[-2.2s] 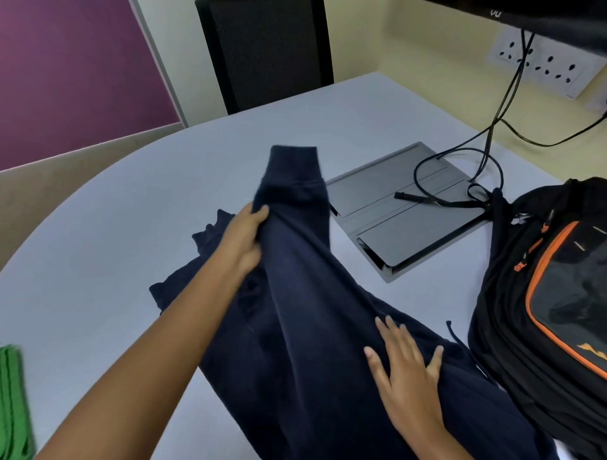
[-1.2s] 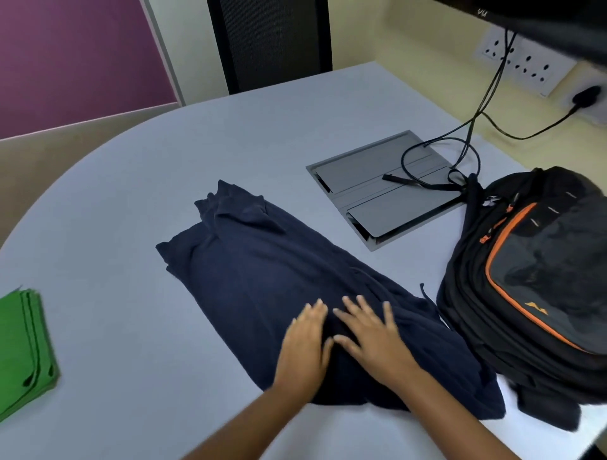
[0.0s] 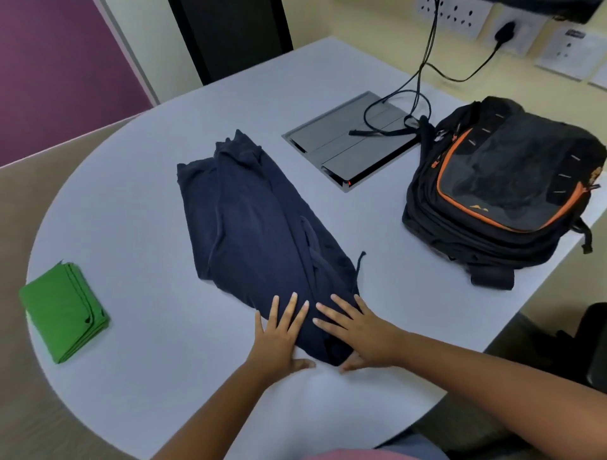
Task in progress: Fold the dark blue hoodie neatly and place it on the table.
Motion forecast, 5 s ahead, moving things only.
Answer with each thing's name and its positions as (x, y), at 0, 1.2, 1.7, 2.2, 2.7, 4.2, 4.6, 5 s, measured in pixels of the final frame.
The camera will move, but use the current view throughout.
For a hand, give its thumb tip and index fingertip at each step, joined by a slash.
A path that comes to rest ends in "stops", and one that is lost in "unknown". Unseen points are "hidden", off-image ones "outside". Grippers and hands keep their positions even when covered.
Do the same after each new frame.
dark blue hoodie: (270, 247) (267, 248) (267, 263) (262, 253) (262, 247) (285, 288) (272, 285) (273, 279)
left hand: (319, 368)/(300, 305) (308, 360)/(299, 303) (294, 315)/(293, 312) (269, 266)/(247, 251) (308, 320)/(286, 269) (261, 274)/(251, 246) (288, 289)/(275, 262) (283, 271)/(270, 249)
right hand: (342, 366)/(315, 316) (364, 328)/(344, 309) (347, 295)/(372, 299) (291, 289)/(290, 256) (297, 304)/(288, 265) (308, 250)/(306, 234) (297, 283)/(296, 261) (295, 271)/(290, 246)

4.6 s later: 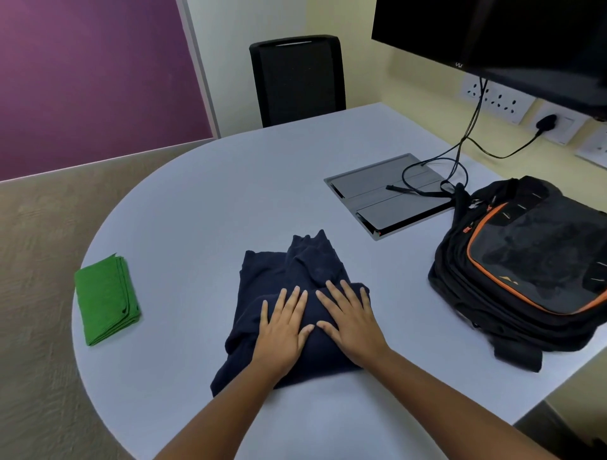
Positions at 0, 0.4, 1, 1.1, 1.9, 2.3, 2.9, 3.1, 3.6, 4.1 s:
dark blue hoodie: (296, 313) (296, 312) (304, 324) (303, 325) (300, 327) (302, 311) (303, 319) (303, 315) (263, 294) (139, 279)
left hand: (311, 320)/(301, 292) (308, 302)/(298, 279) (273, 299)/(260, 281) (264, 314)/(250, 286) (267, 342)/(282, 316) (311, 313)/(306, 260) (291, 290)/(273, 296) (289, 274)/(288, 292) (228, 261)/(231, 268) (83, 251)/(96, 256)
right hand: (319, 316)/(321, 295) (320, 304)/(317, 280) (345, 293)/(351, 271) (359, 300)/(363, 273) (355, 313)/(355, 314) (350, 253)/(351, 278) (315, 295)/(335, 282) (315, 287)/(325, 285) (263, 266)/(270, 264) (126, 243)/(137, 245)

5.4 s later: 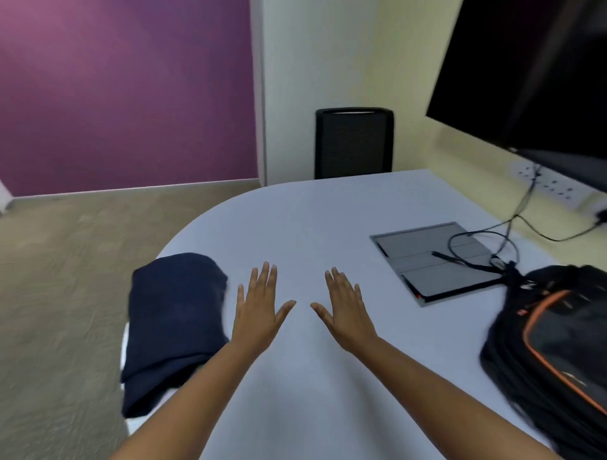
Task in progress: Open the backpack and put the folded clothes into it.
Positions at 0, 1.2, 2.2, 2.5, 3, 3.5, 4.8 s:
black and orange backpack: (560, 356) outside outside (528, 315) (394, 335) (385, 334) (387, 338)
left hand: (299, 300)/(272, 264) (535, 344)/(486, 326) (547, 295)/(544, 294) (444, 286)/(454, 288) (347, 394)/(320, 366) (423, 381)/(412, 337) (436, 372)/(422, 374)
right hand: (321, 304)/(336, 270) outside outside (565, 312)/(572, 297) (437, 330)/(447, 322) (432, 307)/(432, 301) (456, 397)/(454, 394)

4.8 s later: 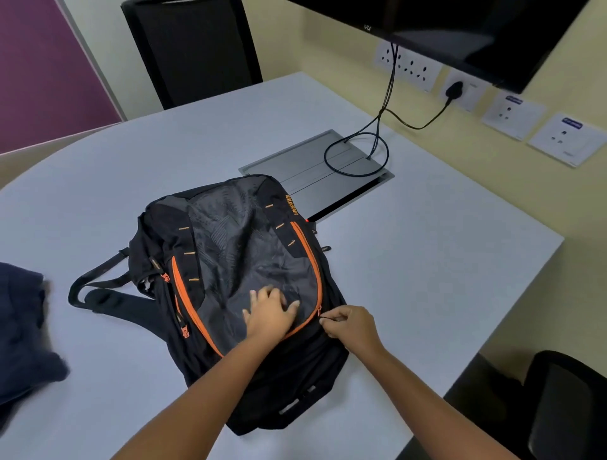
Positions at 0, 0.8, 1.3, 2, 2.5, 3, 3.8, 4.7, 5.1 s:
dark blue hoodie: (17, 337) (17, 337) (17, 337) (17, 337) (17, 337) outside outside outside outside
black and orange backpack: (242, 289) (240, 302) (254, 293) (253, 292) (261, 294) (258, 282) stops
left hand: (302, 303)/(290, 309) (294, 348)/(291, 344) (245, 359)/(243, 354) (188, 354)/(188, 346) (163, 260)/(155, 259) (37, 387)/(13, 331) (38, 411)/(54, 358) outside outside
right hand: (320, 321)/(320, 318) (310, 318)/(324, 325) (273, 328)/(268, 282) (282, 379)/(258, 362) (286, 363)/(268, 349) (220, 297)/(216, 285) (86, 351)/(90, 335) (11, 330)/(41, 333) (39, 311)/(44, 325)

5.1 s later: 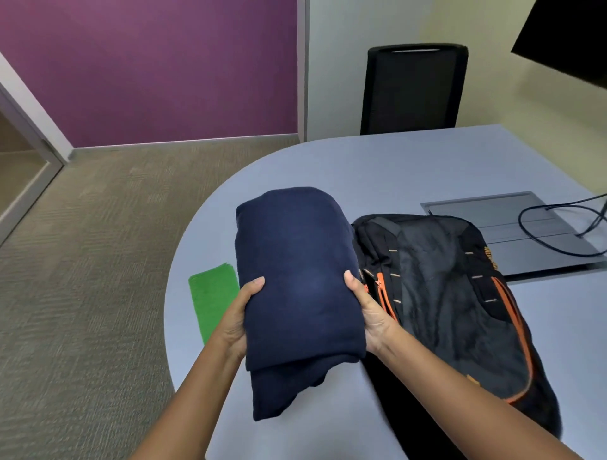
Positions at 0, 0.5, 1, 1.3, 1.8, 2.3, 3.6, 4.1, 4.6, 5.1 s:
dark blue hoodie: (302, 289) (459, 319) outside outside outside outside (479, 326) (477, 307) (466, 315) (447, 302)
black and orange backpack: (451, 318) (451, 318) (451, 318) (434, 324) (426, 323) (440, 337) (515, 334) (543, 335) (521, 327) (496, 289)
left hand: (271, 287)/(285, 278) (374, 283)/(393, 291) (466, 394)/(464, 349) (464, 408)/(453, 349) (449, 368)/(456, 349) (458, 236)/(452, 247) (548, 213)/(553, 228) (519, 199)/(547, 215) (540, 195)/(553, 217) (520, 207)/(534, 225)
right hand: (338, 277)/(308, 283) (509, 310)/(485, 319) outside outside outside outside (464, 363)/(454, 326) (405, 295)/(397, 262) (447, 365)/(436, 295) (427, 307)/(418, 262)

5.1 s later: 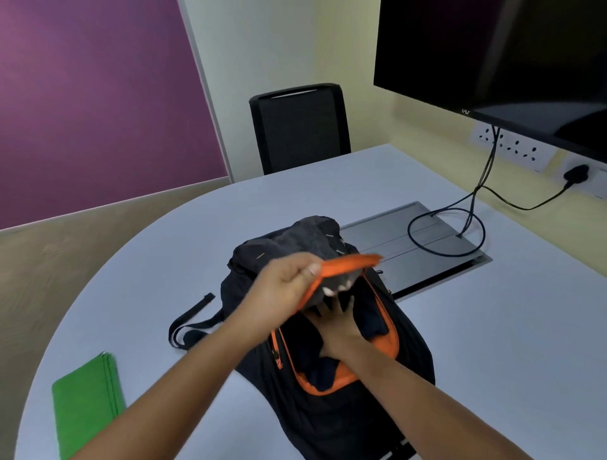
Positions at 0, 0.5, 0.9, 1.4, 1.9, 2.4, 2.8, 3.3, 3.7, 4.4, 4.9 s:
dark blue hoodie: (332, 341) (318, 370) stops
black and orange backpack: (327, 337) (330, 344) (320, 336) (320, 336) (320, 336) (317, 329) (319, 336) (344, 376) (341, 370) (339, 363) (348, 369)
folded green cloth: (87, 400) (87, 400) (87, 400) (111, 406) (225, 443) (371, 436) (449, 447) (394, 349) (358, 340) (352, 348) (351, 348)
left hand: (311, 256)/(323, 273) (232, 280)/(237, 287) (91, 397)/(95, 394) (114, 434)/(102, 427) outside/(206, 438) (350, 397)/(340, 341) (377, 332)/(366, 332) (316, 229)/(325, 238) (318, 223)/(328, 231) (363, 267)/(372, 272) (319, 231)/(328, 228)
right hand: (316, 350)/(300, 304) (354, 383)/(353, 340) outside/(176, 424) (148, 423)/(166, 402) (217, 448)/(218, 426) (384, 454)/(362, 408) outside/(441, 423) (403, 366)/(406, 341) (363, 347)/(383, 321) (313, 353)/(330, 301) (331, 387)/(345, 319)

